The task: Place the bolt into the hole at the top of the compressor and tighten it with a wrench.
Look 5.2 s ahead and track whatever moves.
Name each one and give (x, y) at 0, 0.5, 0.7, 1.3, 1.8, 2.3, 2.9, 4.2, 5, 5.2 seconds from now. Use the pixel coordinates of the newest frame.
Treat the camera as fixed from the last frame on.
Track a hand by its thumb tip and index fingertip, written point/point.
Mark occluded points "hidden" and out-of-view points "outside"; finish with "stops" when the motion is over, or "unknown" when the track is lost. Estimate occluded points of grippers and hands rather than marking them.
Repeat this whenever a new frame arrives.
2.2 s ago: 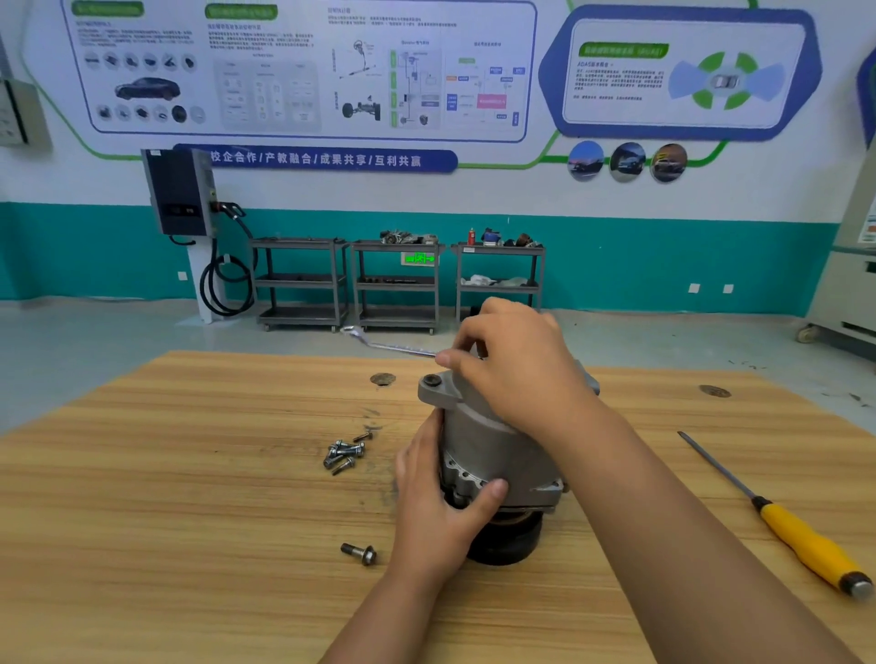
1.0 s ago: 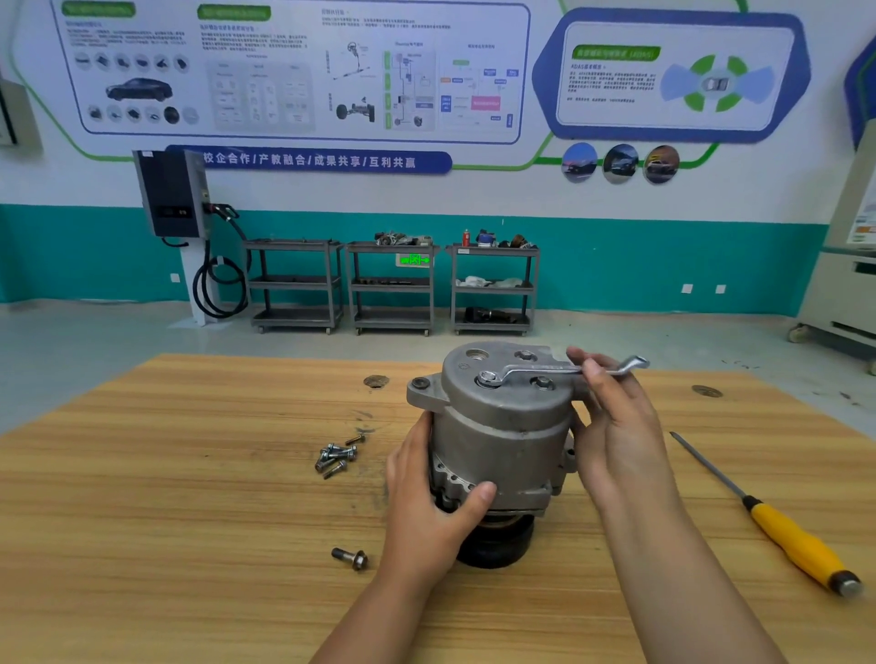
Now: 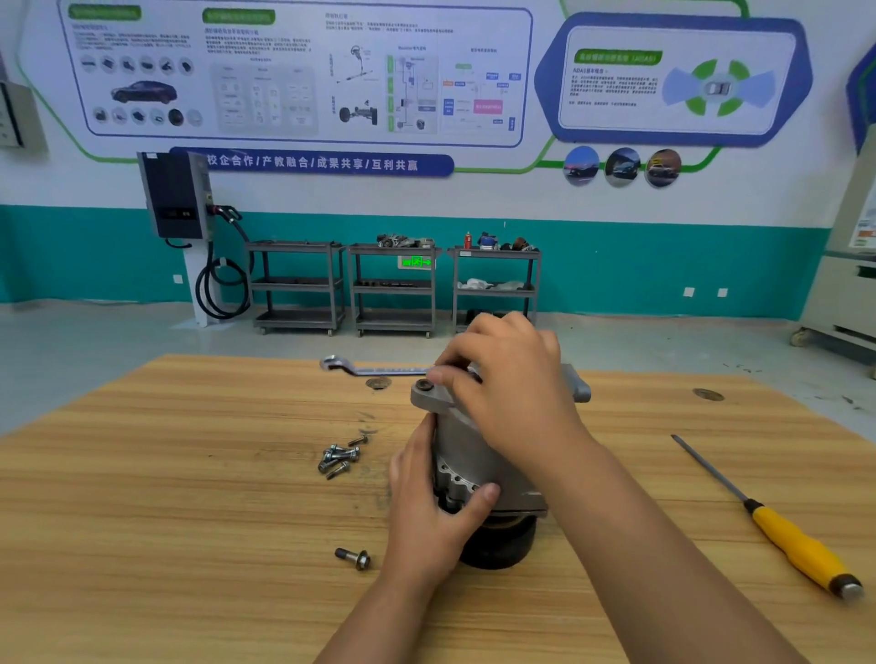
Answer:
gray metal compressor: (490, 461) (499, 449) (500, 449) (500, 448) (500, 447) (499, 449) (498, 450) (486, 449) stops
silver offset ring wrench: (404, 371) (518, 367) (550, 371) (551, 363) (541, 364) (544, 370) (553, 370) (583, 515) (577, 509) (577, 507)
left hand: (499, 484)/(444, 407) (500, 485)/(443, 408) (498, 486)/(444, 408) (500, 488)/(444, 406) (517, 475)/(460, 394) (534, 479)/(465, 393) (538, 479)/(464, 398) (506, 533)/(446, 453) (350, 554)/(387, 515) (361, 540)/(378, 526)
right hand: (420, 357)/(431, 358) (515, 341)/(531, 334) (551, 357)/(551, 349) (554, 355)/(564, 363) (534, 360)/(547, 369) (537, 368)/(578, 386) (530, 372)/(574, 380) (545, 474)/(542, 443) stops

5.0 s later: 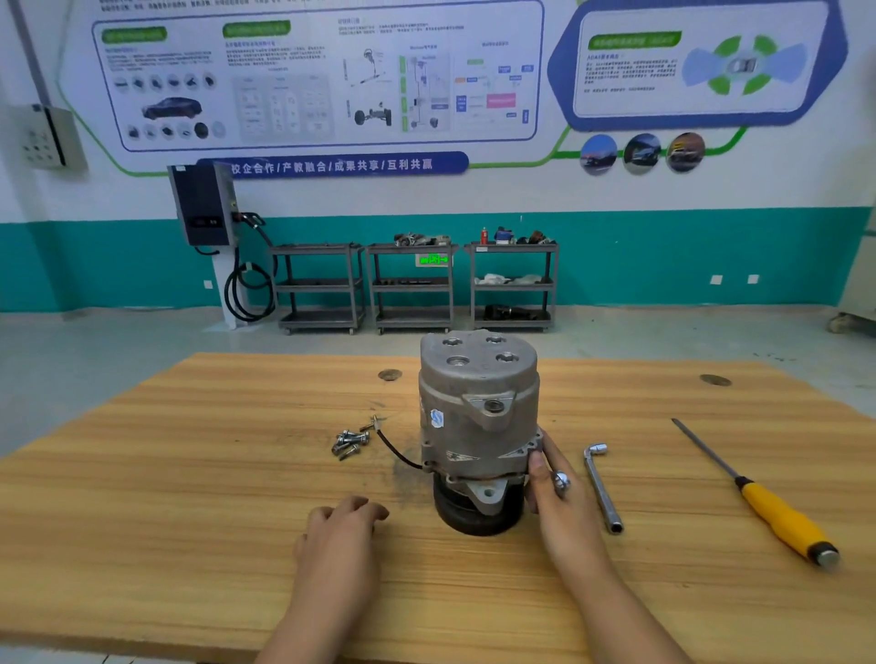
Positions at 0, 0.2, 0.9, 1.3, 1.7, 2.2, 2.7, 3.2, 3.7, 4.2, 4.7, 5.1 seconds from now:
silver offset ring wrench: (560, 481) (561, 479) (565, 479) (566, 479) (567, 480) (569, 477) (586, 382) (563, 258) (523, 299) (524, 314) (531, 329) (546, 359)
left hand: (357, 522)/(391, 488) (367, 511)/(383, 499) (453, 320)/(455, 312) (458, 327)/(463, 321) (461, 333)/(467, 326) (457, 342)/(470, 333) (460, 374)/(411, 330) (481, 444)/(428, 376) (480, 447)/(424, 380) (480, 447)/(426, 377) (481, 450)/(425, 379) (489, 455)/(419, 379)
right hand: (533, 452)/(527, 419) (530, 450)/(526, 419) (532, 452)/(522, 418) (534, 451)/(523, 416) (533, 451)/(524, 416) (532, 452)/(527, 420) (583, 405)/(571, 354) (545, 254)/(534, 261) (524, 273)/(539, 269) (525, 290)/(538, 279) (541, 314)/(554, 299) (556, 356)/(575, 347)

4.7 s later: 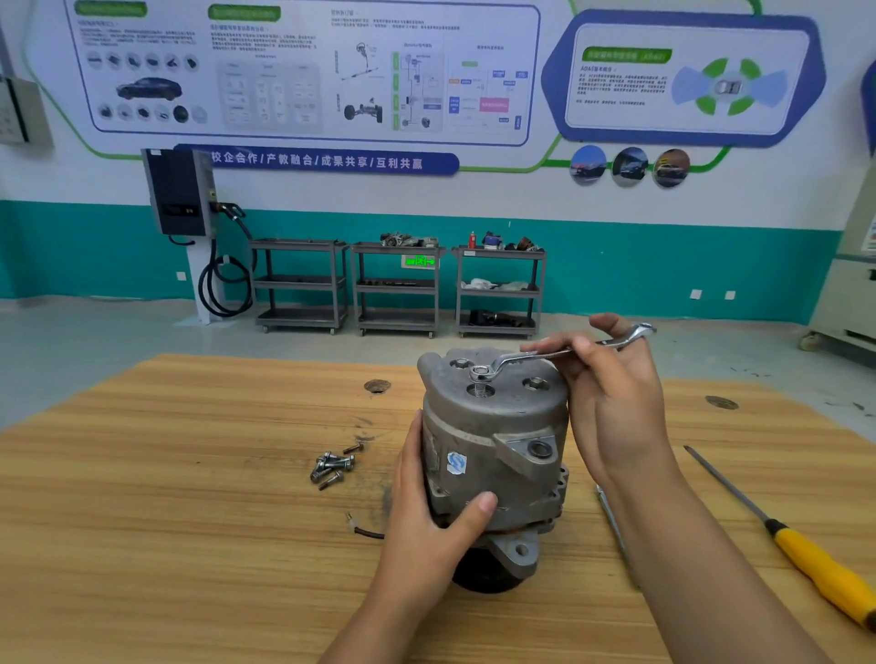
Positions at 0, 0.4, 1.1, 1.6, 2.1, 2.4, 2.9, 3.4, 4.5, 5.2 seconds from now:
silver offset ring wrench: (561, 352) (593, 396) (596, 438) (483, 429) (510, 403) (452, 359) (533, 333) (643, 385) (559, 341) (590, 418)
flanged hex bolt: (480, 378) (495, 381) (536, 383) (535, 370) (539, 372) (540, 373) (543, 374) (543, 377) (542, 378) (536, 382)
left hand: (501, 500)/(431, 407) (514, 510)/(423, 406) (475, 458)/(381, 400) (460, 472)/(435, 437) (447, 463)/(433, 423) (440, 470)/(432, 432) (440, 470)/(432, 431) (441, 473)/(431, 433) (429, 465)/(428, 441) (423, 462)/(424, 440)
right hand: (574, 335)/(592, 317) (605, 391)/(634, 383) (573, 428)/(557, 409) (490, 404)/(476, 386) (526, 379)/(501, 350) (469, 353)/(465, 348) (529, 339)/(520, 359) (551, 355)/(554, 342) (538, 345)/(544, 355) (557, 389)/(540, 362)

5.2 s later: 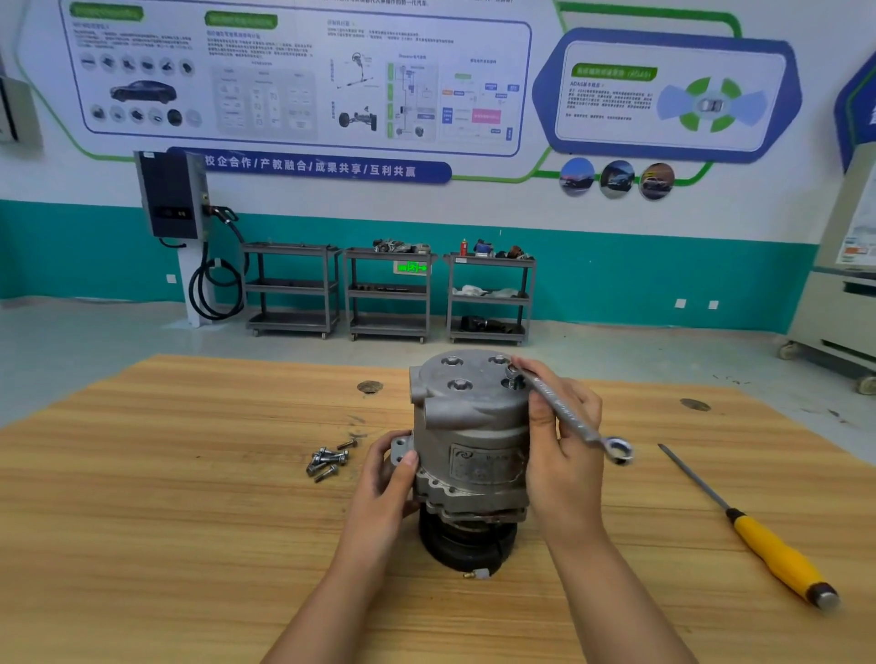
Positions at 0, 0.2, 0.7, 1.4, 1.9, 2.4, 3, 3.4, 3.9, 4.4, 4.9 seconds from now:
silver offset ring wrench: (561, 408) (495, 395) (469, 341) (603, 397) (450, 382) (504, 338) (510, 338) (568, 351) (602, 372) (608, 391) (444, 400)
right hand: (534, 382)/(518, 359) (516, 377)/(506, 354) (491, 341)/(500, 358) (530, 372)/(534, 358) (485, 371)/(495, 369) (514, 352)/(505, 348) (522, 349)/(525, 302) (565, 349)/(557, 327) (606, 364)/(611, 361) (641, 400)/(732, 372) (457, 409)/(443, 378)

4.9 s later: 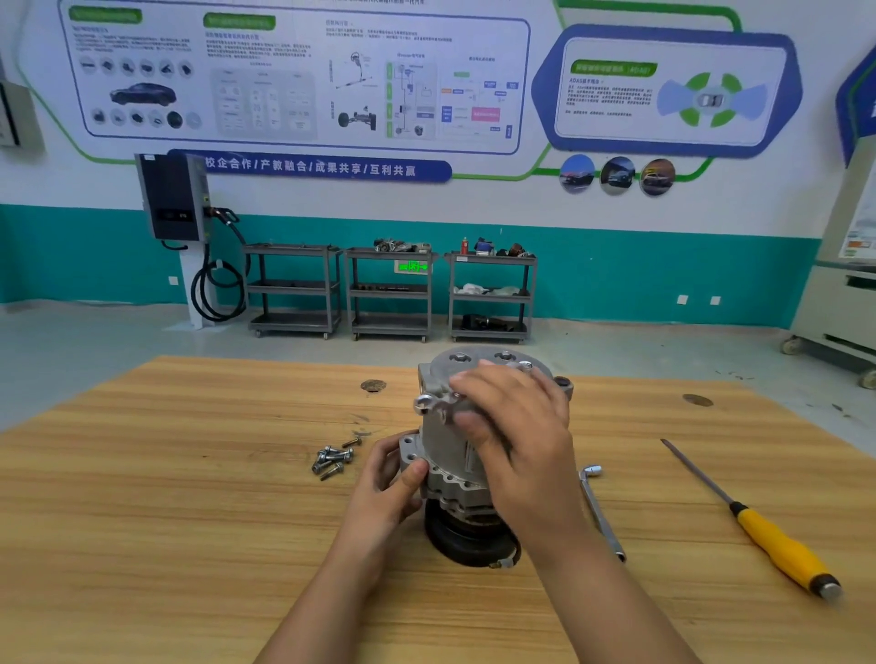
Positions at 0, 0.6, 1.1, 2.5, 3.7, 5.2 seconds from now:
silver offset ring wrench: (449, 397) (465, 339) (603, 371) (536, 343) (569, 352) (447, 377)
right hand: (461, 406)/(447, 375) (481, 328)/(471, 328) (517, 349)/(517, 342) (515, 351)/(510, 347) (525, 352)/(558, 339) (490, 409)/(480, 378)

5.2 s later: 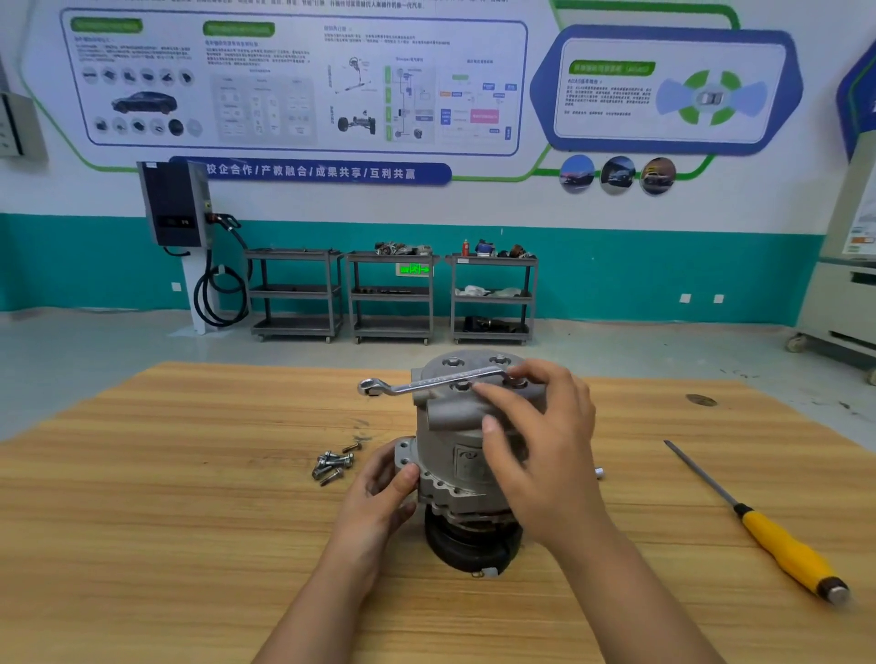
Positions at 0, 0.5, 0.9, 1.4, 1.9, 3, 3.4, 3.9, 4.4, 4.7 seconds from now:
silver offset ring wrench: (443, 381) (438, 372) (480, 341) (594, 366) (491, 413) (602, 374) (535, 420) (443, 371) (556, 353) (595, 372)
right hand: (487, 412)/(477, 381) (467, 354)/(465, 355) (489, 344)/(487, 356) (537, 347)/(550, 330) (500, 398)/(501, 359) (545, 349)/(542, 342) (522, 399)/(510, 361) (470, 354)/(493, 371) (523, 346)/(564, 325) (536, 349)/(623, 325)

